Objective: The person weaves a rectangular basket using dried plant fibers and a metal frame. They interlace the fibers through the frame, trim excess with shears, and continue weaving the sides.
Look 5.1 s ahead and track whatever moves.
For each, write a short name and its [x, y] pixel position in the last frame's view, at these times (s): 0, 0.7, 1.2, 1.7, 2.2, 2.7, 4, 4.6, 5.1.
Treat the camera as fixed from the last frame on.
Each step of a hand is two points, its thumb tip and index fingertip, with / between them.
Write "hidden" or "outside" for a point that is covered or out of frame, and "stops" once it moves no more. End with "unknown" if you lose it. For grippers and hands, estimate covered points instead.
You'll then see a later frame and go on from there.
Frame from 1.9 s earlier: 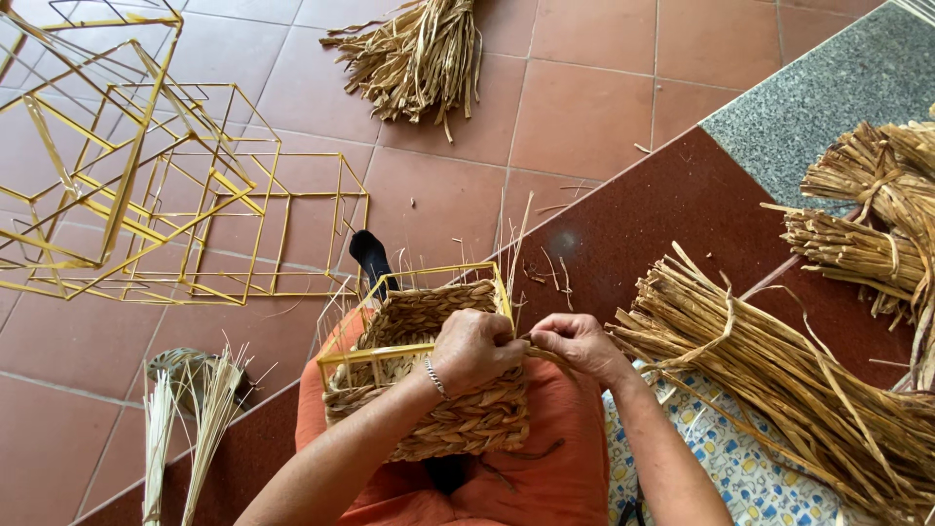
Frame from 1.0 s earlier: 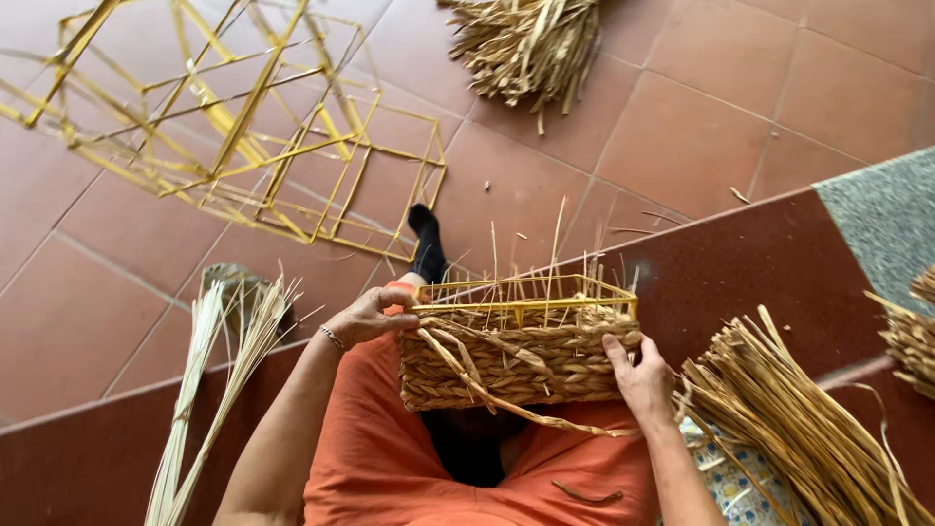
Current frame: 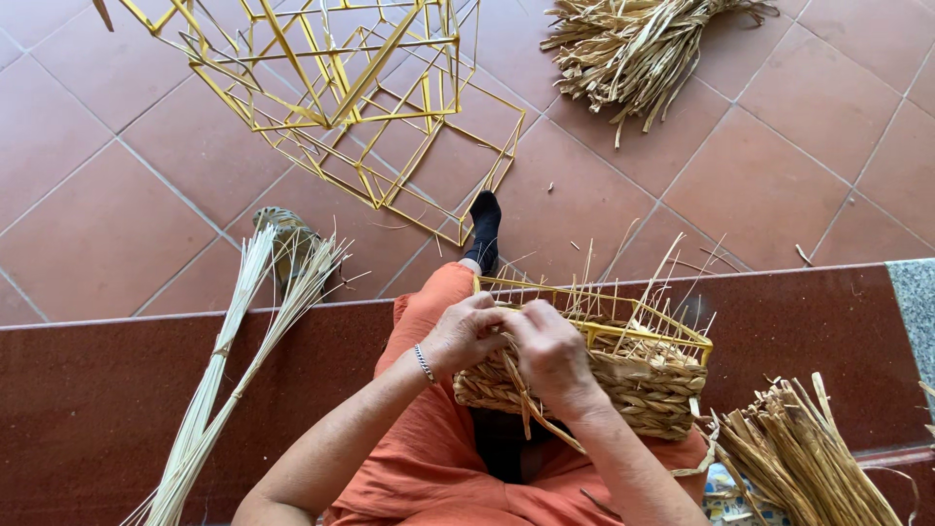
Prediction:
woven basket with yellow metal frame: [581, 362] [584, 362] [566, 363] [559, 362] [580, 364] stops
long dried fiber weaving strands: [541, 416] [542, 419] [524, 426] [523, 426] [562, 439] [538, 422] [572, 373] [597, 383] [596, 388]
left hand: [505, 338]/[513, 319] [496, 336]/[495, 328] [481, 321]/[481, 310] [477, 317]/[475, 308] [492, 322]/[494, 312] [493, 326]/[500, 314] [518, 329]/[534, 318] [518, 342]/[526, 318] [516, 323]/[515, 322]
right hand: [516, 329]/[508, 318] [520, 328]/[539, 335] [651, 399]/[654, 400] [735, 433]/[735, 436] [776, 430]/[779, 432] [547, 341]/[550, 338] [550, 365]/[549, 349] [548, 341]/[553, 330] [544, 351]/[556, 353]

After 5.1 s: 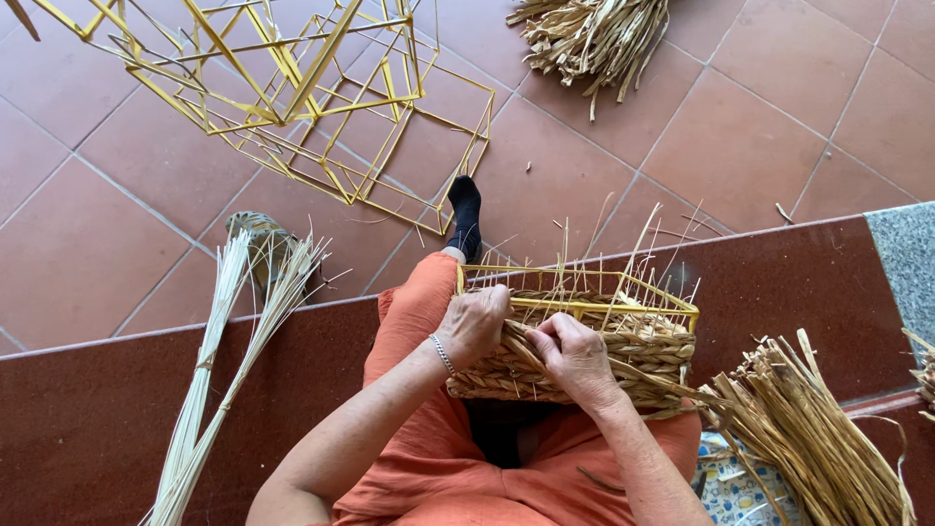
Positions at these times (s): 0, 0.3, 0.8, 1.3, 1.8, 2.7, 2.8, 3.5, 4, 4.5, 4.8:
long dried fiber weaving strands: [584, 365] [593, 365] [599, 354] [585, 334] [592, 346] [593, 355] stops
left hand: [501, 308]/[500, 307] [503, 317]/[515, 291] [514, 323]/[522, 319] [533, 328]/[521, 322] [504, 335]/[511, 328] [524, 296]/[522, 297] [524, 290]/[521, 290] [521, 275]/[516, 277] [528, 299]/[531, 290] [532, 298]/[528, 296] [529, 285]/[526, 280]
right hand: [530, 333]/[542, 335] [528, 364]/[549, 340] [561, 337]/[567, 329] [557, 314]/[560, 319] [534, 317]/[557, 320] [563, 334]/[584, 337] stops

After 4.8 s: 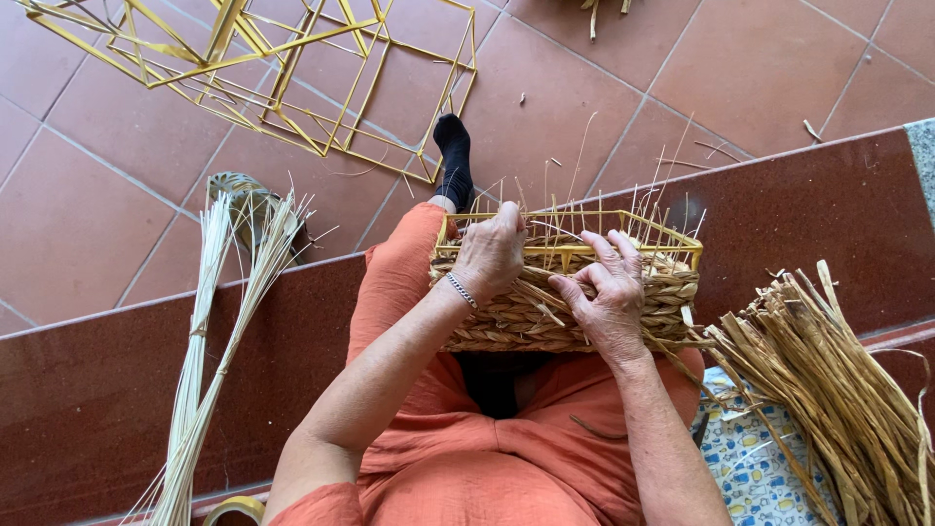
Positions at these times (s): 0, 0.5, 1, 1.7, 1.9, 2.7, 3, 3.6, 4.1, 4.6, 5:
long dried fiber weaving strands: [587, 305] [587, 305] [591, 305] [591, 305] [592, 305] [589, 299] [589, 300] [640, 287] [620, 281] [613, 288] [598, 299]
left hand: [520, 231]/[517, 225] [522, 219]/[514, 212] [552, 257]/[530, 254] [543, 229]/[531, 228] [545, 224]/[532, 225] [525, 241]/[511, 249] [522, 263]/[518, 264] [534, 300]/[524, 282] [513, 283]/[519, 276] [522, 262]/[517, 221] [509, 260]/[495, 227]
right hand: [552, 281]/[577, 285] [550, 282]/[575, 286] [562, 281]/[576, 279] [561, 283]/[578, 281] [560, 282]/[576, 280] [537, 315]/[552, 293] [543, 313]/[549, 299] [560, 266]/[571, 269] [541, 260]/[566, 266] [648, 300]/[667, 307] [733, 379]/[750, 385]

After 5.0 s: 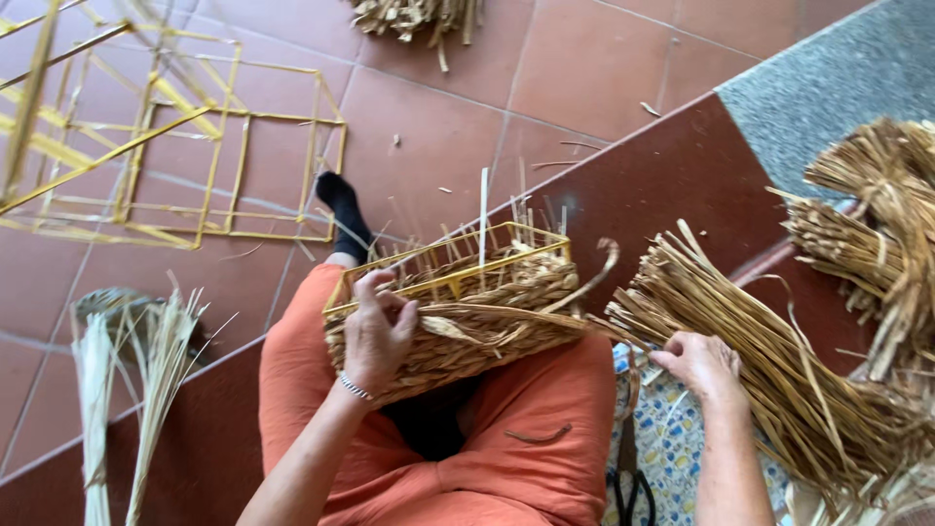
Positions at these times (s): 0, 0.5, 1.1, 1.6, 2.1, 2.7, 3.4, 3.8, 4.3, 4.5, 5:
long dried fiber weaving strands: [504, 314] [514, 304] [530, 302] [523, 308] [517, 309] [517, 299] [527, 298] [519, 288] [521, 301] [527, 317] [561, 315]
left hand: [412, 303]/[388, 275] [414, 305]/[413, 303] [436, 293]/[436, 286] [422, 309]/[413, 287] [422, 339]/[420, 329] [426, 297]/[410, 264] [440, 326]/[450, 290] [455, 301]/[454, 288] [440, 329]/[441, 318] [444, 293]/[438, 288] [444, 286]/[432, 279]
right hand: [648, 346]/[664, 346] [608, 332]/[612, 326] [645, 278]/[637, 263] [458, 298]/[463, 295] [444, 314]/[460, 310] [478, 305]/[484, 288] [478, 307]/[465, 291] [480, 285]/[489, 288] [459, 292]/[480, 281] [473, 304]/[491, 296] [633, 315]/[644, 314]

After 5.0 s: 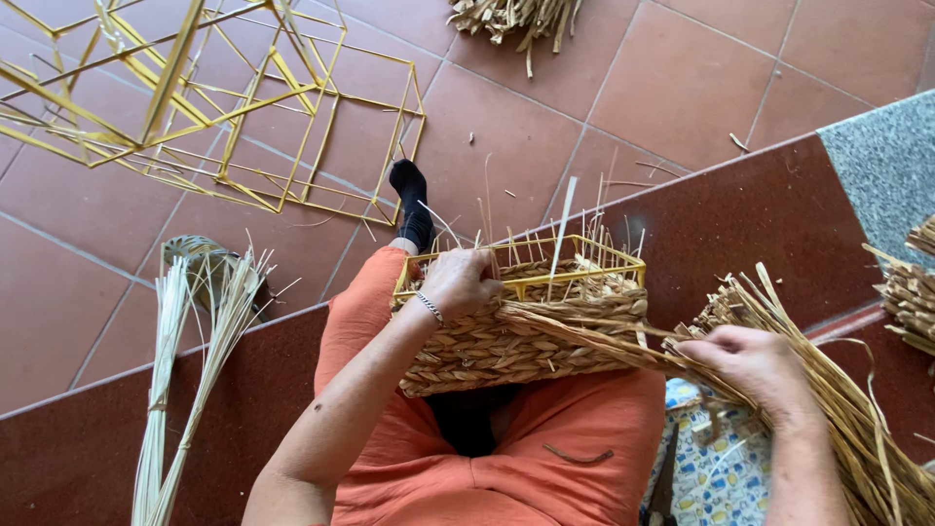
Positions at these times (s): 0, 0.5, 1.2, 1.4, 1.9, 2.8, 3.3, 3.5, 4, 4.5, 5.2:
long dried fiber weaving strands: [614, 338] [573, 326] [634, 330] [593, 373] [531, 329] [529, 332] [472, 284] [462, 264] [512, 268] [570, 278] [574, 270]
left hand: [500, 288]/[490, 279] [494, 287]/[485, 275] [504, 293]/[500, 287] [502, 301]/[497, 297] [380, 245]/[393, 228] [500, 298]/[506, 298] [438, 245]/[432, 235] [432, 198]/[417, 207] [529, 297]/[519, 309] [554, 304]/[543, 304] [538, 305]/[554, 314]
right hand: [690, 352]/[702, 353] [591, 358]/[605, 329] [735, 335]/[736, 327] [613, 325]/[617, 318] [517, 324]/[514, 305] [550, 330]/[537, 319] [525, 349]/[532, 318] [517, 337]/[526, 314] [513, 336]/[514, 309] [527, 343]/[533, 335] [578, 309]/[569, 288]

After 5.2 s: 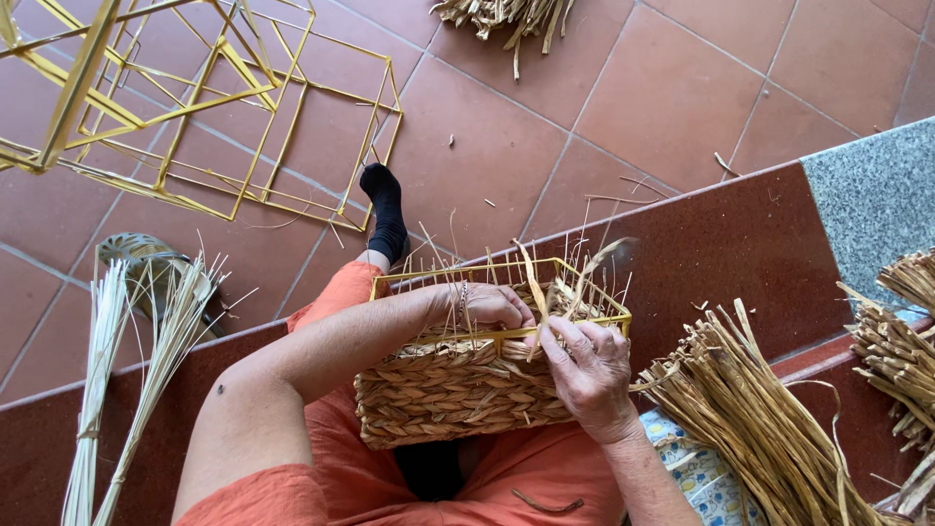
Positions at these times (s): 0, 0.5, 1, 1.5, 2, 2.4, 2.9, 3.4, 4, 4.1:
woven basket with yellow metal frame: [491, 354] [494, 351] [474, 342] [468, 341] [472, 349] [470, 344] [468, 349] [467, 350] [462, 347] [457, 347]
long dried fiber weaving strands: [552, 301] [536, 329] [494, 345] [516, 373] [629, 346] [584, 348] [586, 341] [558, 361] [539, 354] [533, 367]
left hand: [513, 332]/[529, 340] [369, 273]/[373, 259] [369, 289]/[368, 294] [376, 274]/[377, 276] [380, 282]/[374, 265] [479, 312]/[487, 301] [478, 333]/[514, 310] [503, 322]/[504, 301] [490, 311]/[489, 312] [489, 313]/[487, 312]
right hand: [554, 349]/[546, 329] [546, 322]/[541, 317] [496, 351]/[491, 326] [532, 408]/[540, 400] [695, 375]/[711, 366] [519, 367]/[525, 348] [541, 332]/[537, 316] [537, 323]/[539, 317] [558, 349]/[569, 353] [581, 372]/[586, 381]

